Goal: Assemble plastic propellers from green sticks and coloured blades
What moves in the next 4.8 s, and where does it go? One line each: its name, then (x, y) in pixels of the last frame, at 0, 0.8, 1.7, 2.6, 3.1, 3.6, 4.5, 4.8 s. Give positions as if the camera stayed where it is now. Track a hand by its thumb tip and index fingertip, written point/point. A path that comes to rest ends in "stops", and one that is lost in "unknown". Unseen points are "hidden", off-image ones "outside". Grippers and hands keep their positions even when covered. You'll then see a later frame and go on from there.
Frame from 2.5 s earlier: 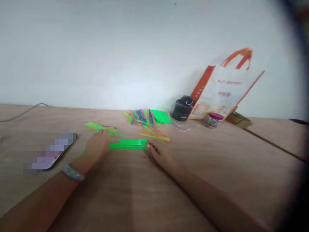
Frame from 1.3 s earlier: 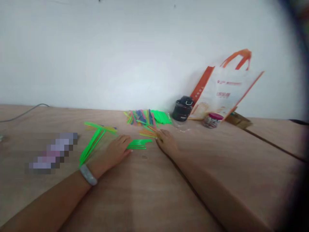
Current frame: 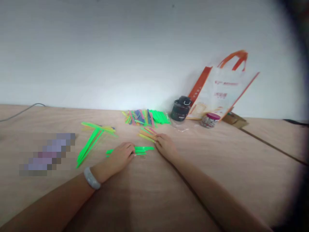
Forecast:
yellow propeller blade: (152, 140) (145, 143) (139, 147) (137, 146) (99, 127) stops
green plastic stick: (127, 153) (125, 154) (117, 159) (116, 158) (90, 144) (90, 147) stops
orange propeller blade: hidden hidden hidden hidden hidden (153, 136) (151, 137) (145, 142)
left hand: (136, 154)/(135, 155) (135, 150)/(141, 146) (135, 150)/(137, 152) (133, 150)/(137, 150) (100, 131)/(100, 129) (122, 142)/(123, 138) (138, 157)/(138, 157) (136, 151)/(140, 147)
right hand: (156, 141)/(154, 140) (148, 146)/(142, 145) (143, 153)/(135, 150) (141, 149)/(135, 143) (143, 150)/(138, 146) (157, 139)/(155, 138) (152, 140)/(148, 137) (146, 143)/(142, 146)

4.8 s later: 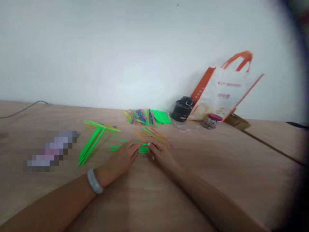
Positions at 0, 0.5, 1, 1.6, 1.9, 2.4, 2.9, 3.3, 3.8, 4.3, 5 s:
orange propeller blade: (147, 142) (145, 144) (144, 146) (144, 147) (143, 147) (143, 147) (109, 126) (105, 126) hidden hidden hidden
green plastic stick: (127, 152) (124, 153) (122, 156) (122, 156) (121, 156) (121, 157) (98, 144) (93, 146) hidden hidden hidden
left hand: (138, 150)/(142, 147) (137, 150)/(142, 145) (134, 152)/(141, 147) (132, 154)/(140, 147) (131, 154)/(140, 148) (134, 153)/(141, 148) (111, 130)/(113, 127) (101, 129)/(98, 129) (102, 133)/(97, 132) unknown
right hand: (148, 143)/(144, 145) (147, 145)/(141, 145) (146, 150)/(138, 144) (146, 151)/(138, 145) (145, 152)/(137, 145) (145, 152)/(137, 145) (148, 143)/(145, 137) (150, 142)/(146, 139) (152, 140)/(149, 140) (153, 140)/(149, 140) (158, 139)/(155, 137)

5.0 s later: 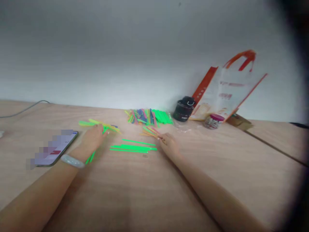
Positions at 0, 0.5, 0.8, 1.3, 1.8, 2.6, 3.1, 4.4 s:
orange propeller blade: (155, 136) (155, 136) (156, 136) (155, 137) (151, 139) (145, 145) (144, 145) (96, 130)
green plastic stick: (139, 142) (139, 143) (139, 143) (138, 143) (132, 150) (122, 156) (122, 157) (93, 148)
left hand: (108, 131)/(103, 131) (140, 150)/(141, 143) (143, 146)/(142, 147) (142, 143)/(146, 140) (140, 149)/(145, 146) (139, 150)/(141, 151) (139, 150)/(141, 151) (103, 132)/(100, 130)
right hand: (160, 138)/(157, 137) (159, 140)/(158, 138) (159, 140)/(159, 140) (159, 137)/(156, 136) (152, 140)/(150, 143) (146, 150)/(140, 147) (146, 151)/(139, 147) (162, 137)/(158, 135)

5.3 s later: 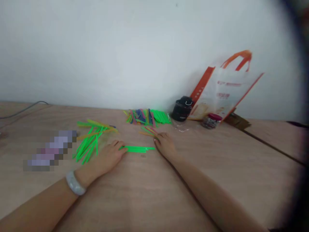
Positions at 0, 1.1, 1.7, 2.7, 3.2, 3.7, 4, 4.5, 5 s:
orange propeller blade: (154, 137) (155, 136) (143, 144) (139, 146) (103, 130) (99, 134) (99, 134) (101, 134) hidden
green plastic stick: hidden (125, 155) (120, 155) (116, 159) (92, 156) (88, 161) (83, 157) stops
left hand: (122, 153)/(127, 150) (140, 157)/(139, 157) (136, 148)/(139, 147) (134, 148)/(137, 151) (110, 133)/(111, 131) (99, 138)/(92, 137) (96, 136)/(97, 135) (97, 134)/(96, 134) (111, 133)/(109, 132)
right hand: (156, 139)/(154, 137) (156, 137)/(152, 134) (144, 144)/(139, 145) (141, 152)/(134, 146) (141, 148)/(136, 143) (140, 149)/(135, 147) (142, 147)/(137, 147) (160, 137)/(158, 136) (159, 138)/(157, 139)

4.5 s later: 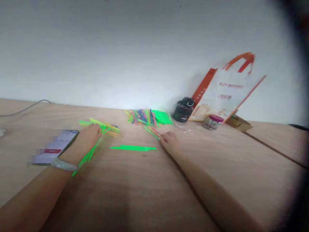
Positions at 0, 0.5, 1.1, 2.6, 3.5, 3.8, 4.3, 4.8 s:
green propeller blade: (156, 135) (156, 135) (157, 135) (146, 148) (145, 147) (145, 148) (145, 147) (102, 126)
green plastic stick: hidden hidden (131, 152) (125, 157) (122, 158) (122, 159) (122, 157) (92, 144)
left hand: (100, 133)/(99, 133) (115, 132)/(112, 132) (144, 158)/(146, 158) (140, 150)/(143, 149) (138, 150)/(141, 151) (139, 150)/(141, 151) (139, 148)/(140, 148) (105, 128)/(105, 127)
right hand: (162, 137)/(160, 136) (161, 138)/(159, 139) (158, 139)/(155, 134) (147, 151)/(140, 147) (146, 154)/(139, 149) (146, 154)/(139, 150) (145, 152)/(139, 146) (156, 138)/(153, 135)

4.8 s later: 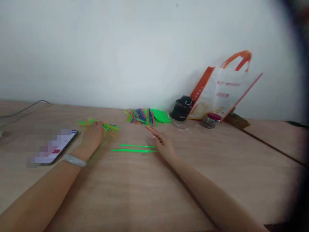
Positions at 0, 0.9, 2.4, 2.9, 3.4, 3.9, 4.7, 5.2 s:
pink propeller blade: (156, 134) (157, 135) (152, 137) (144, 142) (145, 143) (144, 143) (107, 123) (110, 128)
green plastic stick: (137, 146) (137, 146) (135, 147) (127, 151) (125, 153) (124, 155) (95, 142) (97, 144)
left hand: (104, 127)/(103, 126) (128, 139)/(128, 136) (136, 149)/(142, 145) (140, 147)/(143, 145) (137, 147)/(141, 144) (136, 149)/(141, 145) (107, 127)/(107, 126) (109, 130)/(108, 128)
right hand: (154, 136)/(151, 134) (158, 138)/(156, 135) (152, 139)/(150, 140) (146, 143)/(143, 146) (146, 145)/(140, 141) (145, 149)/(139, 142) (156, 135)/(152, 132) (158, 139)/(158, 139)

